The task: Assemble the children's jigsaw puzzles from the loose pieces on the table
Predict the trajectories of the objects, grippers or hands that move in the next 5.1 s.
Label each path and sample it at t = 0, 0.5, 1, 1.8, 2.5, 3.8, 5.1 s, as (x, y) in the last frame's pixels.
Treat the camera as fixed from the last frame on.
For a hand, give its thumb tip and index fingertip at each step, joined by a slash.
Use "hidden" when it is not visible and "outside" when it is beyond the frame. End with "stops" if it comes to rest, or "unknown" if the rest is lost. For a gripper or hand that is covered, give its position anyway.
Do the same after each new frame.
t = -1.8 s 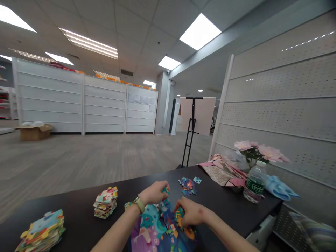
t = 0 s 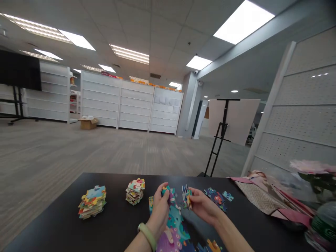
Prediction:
blue and purple jigsaw puzzle pieces: (172, 223) (175, 229) (174, 233) (170, 233) (172, 240) stops
right hand: (187, 196)/(185, 195) (181, 197)/(181, 194) (173, 205)/(171, 194) outside (214, 205)/(211, 199) (174, 208)/(165, 202) (175, 202)/(171, 193)

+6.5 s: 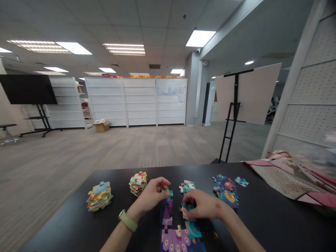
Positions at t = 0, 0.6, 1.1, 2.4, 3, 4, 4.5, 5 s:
blue and purple jigsaw puzzle pieces: (178, 228) (178, 234) (191, 247) (184, 231) (179, 224) (179, 220) (179, 222) (169, 247)
left hand: (168, 195)/(169, 186) (171, 232)/(177, 209) (168, 214)/(174, 204) (173, 231)/(183, 218) (172, 219)/(181, 210) (179, 221)/(181, 209) (177, 216)/(179, 209) (169, 186)/(168, 184)
right hand: (189, 213)/(185, 206) (195, 237)/(187, 214) (207, 205)/(205, 207) (201, 238)/(191, 213) (189, 217)/(185, 198) (188, 215)/(187, 205) (192, 220)/(189, 208) (173, 245)/(170, 226)

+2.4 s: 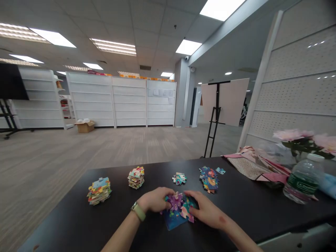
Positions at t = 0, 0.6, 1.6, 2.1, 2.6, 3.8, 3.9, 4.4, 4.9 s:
blue and purple jigsaw puzzle pieces: (177, 209) (174, 204) (175, 199) (176, 198) (168, 218) (172, 186) (172, 187) (176, 193) (180, 198)
light blue puzzle piece: (220, 171) (220, 171) (220, 171) (220, 171) (220, 171) (220, 171) (220, 171) (220, 171) (226, 174)
left hand: (169, 210)/(177, 200) (168, 201)/(175, 194) (175, 199)/(176, 192) (174, 192)/(175, 190) (167, 173)/(165, 172) (173, 182)/(173, 178) (175, 184)/(174, 179) (181, 190)/(179, 184) (181, 204)/(184, 191)
right hand: (191, 211)/(183, 195) (182, 197)/(178, 184) (182, 193)/(180, 188) (185, 195)/(182, 188) (171, 217)/(167, 205) (176, 190)/(172, 176) (174, 192)/(169, 177) (193, 188)/(182, 168) (220, 169)/(220, 165)

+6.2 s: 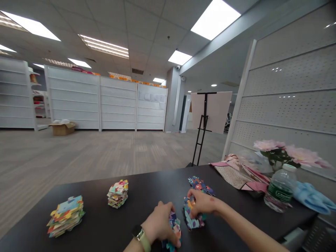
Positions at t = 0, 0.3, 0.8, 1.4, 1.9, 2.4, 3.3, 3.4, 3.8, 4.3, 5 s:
blue and purple jigsaw puzzle pieces: (173, 228) (175, 221) (174, 216) (175, 213) (172, 218) (172, 214) (177, 219) (177, 220) (176, 221) (177, 219) (180, 221)
dark blue and red puzzle section: (200, 185) (200, 185) (200, 185) (195, 189) (182, 191) hidden hidden hidden hidden hidden hidden
left hand: outside/(174, 216) (177, 247)/(178, 217) (184, 236)/(180, 198) (180, 228)/(178, 205) (173, 237)/(174, 208) (174, 240)/(169, 195) (179, 242)/(173, 197) (180, 242)/(174, 197) (183, 235)/(178, 197) (176, 215)/(178, 214) (183, 233)/(180, 205)
right hand: (190, 219)/(188, 201) (188, 210)/(183, 191) (180, 206)/(177, 188) (193, 196)/(190, 185) (180, 197)/(180, 185) (179, 202)/(171, 196) (188, 201)/(182, 213) (185, 200)/(182, 212) (185, 199)/(176, 203) (180, 209)/(172, 199) (184, 235)/(178, 202)

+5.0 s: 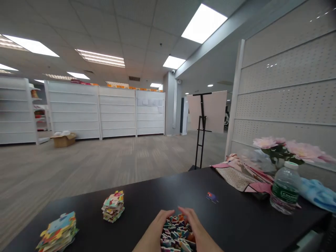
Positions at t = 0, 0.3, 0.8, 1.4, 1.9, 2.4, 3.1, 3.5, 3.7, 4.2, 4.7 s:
blue and purple jigsaw puzzle pieces: (177, 232) (177, 237) (178, 237) (177, 224) (171, 230) (173, 235) (174, 234) (172, 233) (170, 237) (173, 244) (173, 243)
left hand: (180, 246)/(177, 214) outside/(176, 228) outside/(166, 236) outside/(169, 222) outside/(171, 211) outside/(172, 214) outside/(168, 225) outside/(173, 221) outside/(173, 212) outside/(179, 223) outside/(181, 226)
right hand: (180, 249)/(175, 211) outside/(175, 229) outside/(185, 234) (194, 221)/(191, 206) (178, 242)/(173, 218) (182, 246)/(176, 230) (189, 241)/(190, 242) (183, 221)/(180, 213) (176, 222)/(168, 208) (183, 244)/(179, 234) (185, 246)/(173, 231)

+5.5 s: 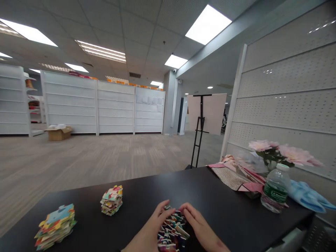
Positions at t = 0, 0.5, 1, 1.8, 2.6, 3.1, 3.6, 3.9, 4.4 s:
blue and purple jigsaw puzzle pieces: (172, 230) (173, 236) (175, 237) (169, 239) (167, 234) (168, 237) (167, 234) stops
left hand: outside/(176, 211) outside/(179, 221) outside/(178, 231) outside/(176, 212) outside/(168, 201) outside/(165, 200) outside/(167, 203) (159, 207)/(166, 195) outside/(168, 202)
right hand: (185, 209)/(182, 214) (182, 240)/(176, 225) (185, 241)/(180, 228) (176, 240)/(168, 216) outside/(165, 204) outside/(168, 208) outside/(166, 215) outside/(160, 212) outside/(167, 205)

